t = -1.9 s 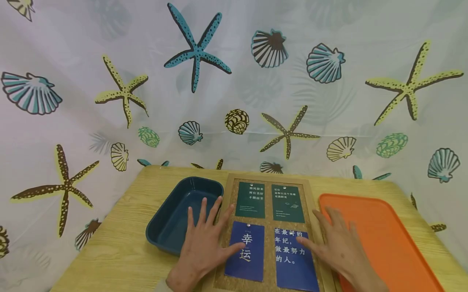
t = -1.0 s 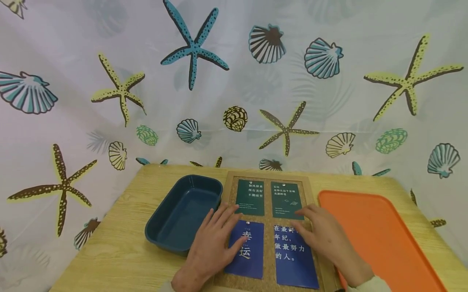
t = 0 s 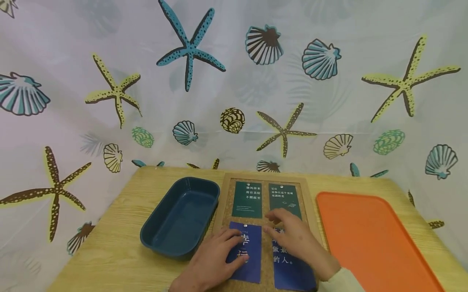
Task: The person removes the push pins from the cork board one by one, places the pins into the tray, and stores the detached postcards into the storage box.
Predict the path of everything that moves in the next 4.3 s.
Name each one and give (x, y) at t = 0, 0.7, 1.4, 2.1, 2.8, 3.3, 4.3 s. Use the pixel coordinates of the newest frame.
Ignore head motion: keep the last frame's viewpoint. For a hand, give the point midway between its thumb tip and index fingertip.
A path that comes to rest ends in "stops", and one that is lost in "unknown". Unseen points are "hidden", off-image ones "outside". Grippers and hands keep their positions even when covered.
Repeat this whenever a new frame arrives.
right hand: (263, 218) (255, 222) (250, 223) stops

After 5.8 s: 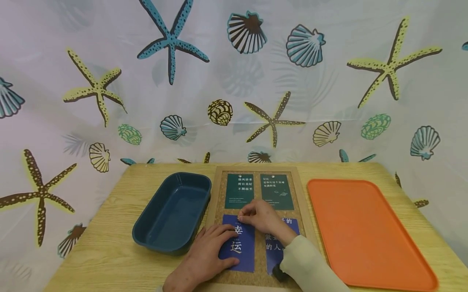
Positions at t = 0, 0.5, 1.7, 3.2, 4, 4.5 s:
white push pin: (238, 217) (240, 216) (258, 208) (292, 205) (309, 205) (315, 207)
right hand: (241, 215) (242, 214) (258, 205) (290, 201) (306, 201) (311, 203)

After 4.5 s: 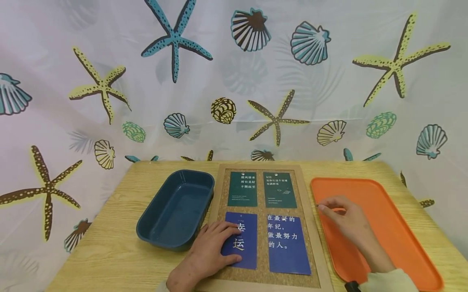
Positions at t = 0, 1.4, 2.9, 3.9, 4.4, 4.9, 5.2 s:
white push pin: (318, 206) (326, 220) (326, 220) hidden hidden hidden hidden
left hand: (244, 241) (244, 241) (243, 239) (242, 240) (242, 231) (236, 219) (233, 217)
right hand: (314, 202) (327, 206) (308, 219) (305, 226) stops

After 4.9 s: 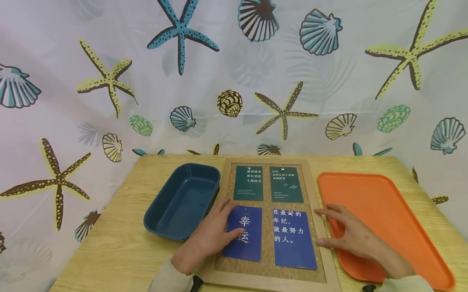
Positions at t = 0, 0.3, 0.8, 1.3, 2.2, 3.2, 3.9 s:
blue postcard with two large characters 幸运: (244, 233) (244, 233) (244, 233) (244, 233) (244, 230) (246, 220) (237, 213)
left hand: (242, 213) (239, 212) (239, 208) (239, 210) (241, 208) (244, 197) (236, 190)

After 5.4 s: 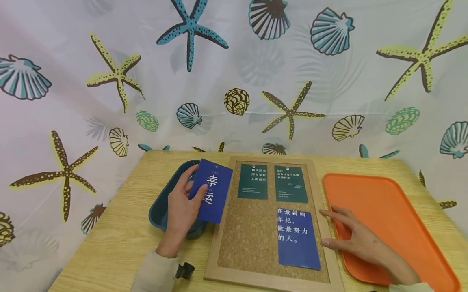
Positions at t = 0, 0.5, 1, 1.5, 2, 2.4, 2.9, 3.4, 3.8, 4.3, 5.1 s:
blue postcard with two large characters 幸运: (210, 191) (202, 191) (194, 192) (192, 195) (193, 199) (195, 200) (198, 204) stops
left hand: (206, 173) (195, 174) (187, 177) (184, 179) (187, 183) (187, 185) (185, 186) (187, 183) (195, 183) (215, 189) (247, 201)

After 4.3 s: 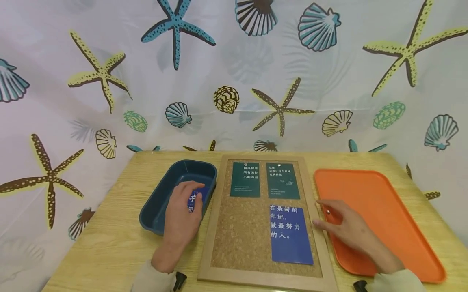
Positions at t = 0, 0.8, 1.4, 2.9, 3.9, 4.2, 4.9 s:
left hand: (207, 188) (239, 200) (260, 216) (280, 234) stops
right hand: (311, 208) (303, 205) (297, 206) (287, 205) (284, 207) stops

